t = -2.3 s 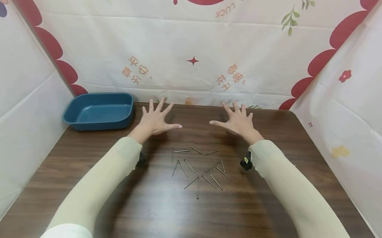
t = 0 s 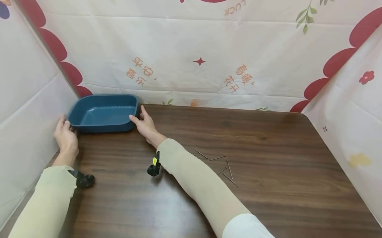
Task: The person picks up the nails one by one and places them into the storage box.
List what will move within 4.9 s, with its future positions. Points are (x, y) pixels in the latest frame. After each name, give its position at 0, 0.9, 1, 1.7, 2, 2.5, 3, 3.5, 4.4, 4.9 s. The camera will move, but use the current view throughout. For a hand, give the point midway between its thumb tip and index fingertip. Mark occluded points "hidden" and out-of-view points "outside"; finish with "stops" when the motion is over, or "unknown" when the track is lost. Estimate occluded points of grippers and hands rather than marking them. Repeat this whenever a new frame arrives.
blue plastic storage box: (103, 113) (113, 114) (117, 114) (141, 115) (152, 114) (173, 114) (193, 114) (200, 113) stops
left hand: (71, 118) (85, 118) (88, 118) (113, 117) (125, 116) (148, 114) (169, 113) (177, 114) stops
right hand: (142, 110) (151, 112) (154, 112) (178, 114) (189, 114) (210, 114) (231, 114) (237, 115) stops

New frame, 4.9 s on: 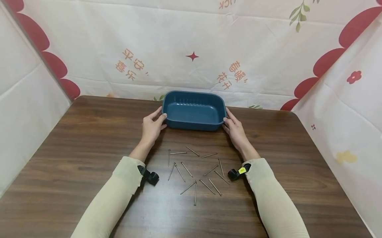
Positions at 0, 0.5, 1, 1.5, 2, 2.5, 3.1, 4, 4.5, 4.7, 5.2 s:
long metal nail: (178, 153) (178, 153) (178, 153) (178, 153) (178, 153) (178, 153) (181, 153) (183, 151) (182, 151) (183, 151) (186, 148)
left hand: (170, 110) (172, 110) (171, 109) (168, 111) (177, 131) (183, 146) (187, 151) (188, 152) (188, 153) (188, 151) (192, 148)

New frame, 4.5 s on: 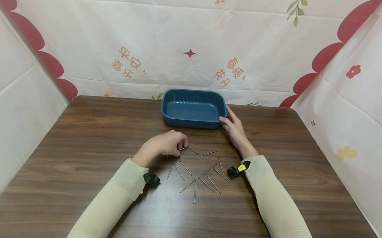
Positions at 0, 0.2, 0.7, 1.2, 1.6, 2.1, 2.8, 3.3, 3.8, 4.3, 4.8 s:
long metal nail: (181, 149) (181, 149) (184, 146) (184, 139) (186, 129) (188, 111) (193, 107) (193, 108) (193, 110) stops
left hand: (186, 151) (186, 150) (190, 146) (190, 139) (191, 128) (195, 111) (202, 107) (201, 107) (201, 109) (202, 110) (205, 104)

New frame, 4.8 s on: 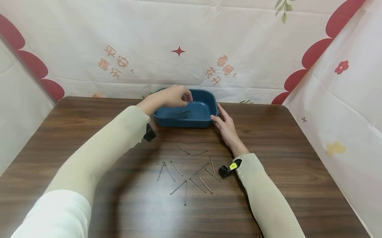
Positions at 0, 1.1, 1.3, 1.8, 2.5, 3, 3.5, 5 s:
long metal nail: (158, 157) (158, 157) (158, 157) (157, 160) (158, 156) (158, 155) (159, 154) (168, 128)
left hand: (195, 103) (169, 141) (165, 147) (162, 155) (161, 156) (158, 158) (158, 156) (174, 129)

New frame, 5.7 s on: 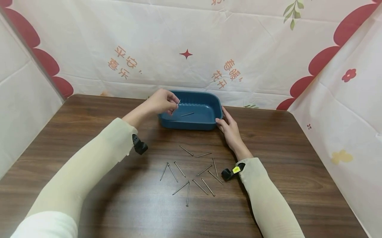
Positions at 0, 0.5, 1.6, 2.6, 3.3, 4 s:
long metal nail: (178, 104) (179, 103) (184, 110) (185, 115) stops
left hand: (184, 105) (187, 102) (189, 110) (190, 106) (193, 103) (194, 139)

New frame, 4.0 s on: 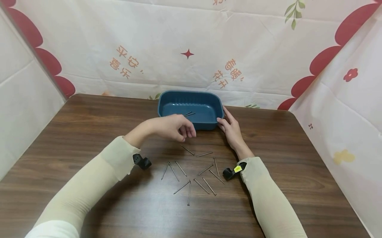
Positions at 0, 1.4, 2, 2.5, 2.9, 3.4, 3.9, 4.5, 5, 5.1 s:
long metal nail: (188, 151) (191, 152) (191, 151) (191, 149) (193, 146) (191, 132) (185, 109) (181, 107) (184, 109) (184, 109)
left hand: (195, 138) (196, 151) (195, 153) (197, 150) (198, 146) (198, 131) (195, 109) (190, 106) (192, 109) (192, 110)

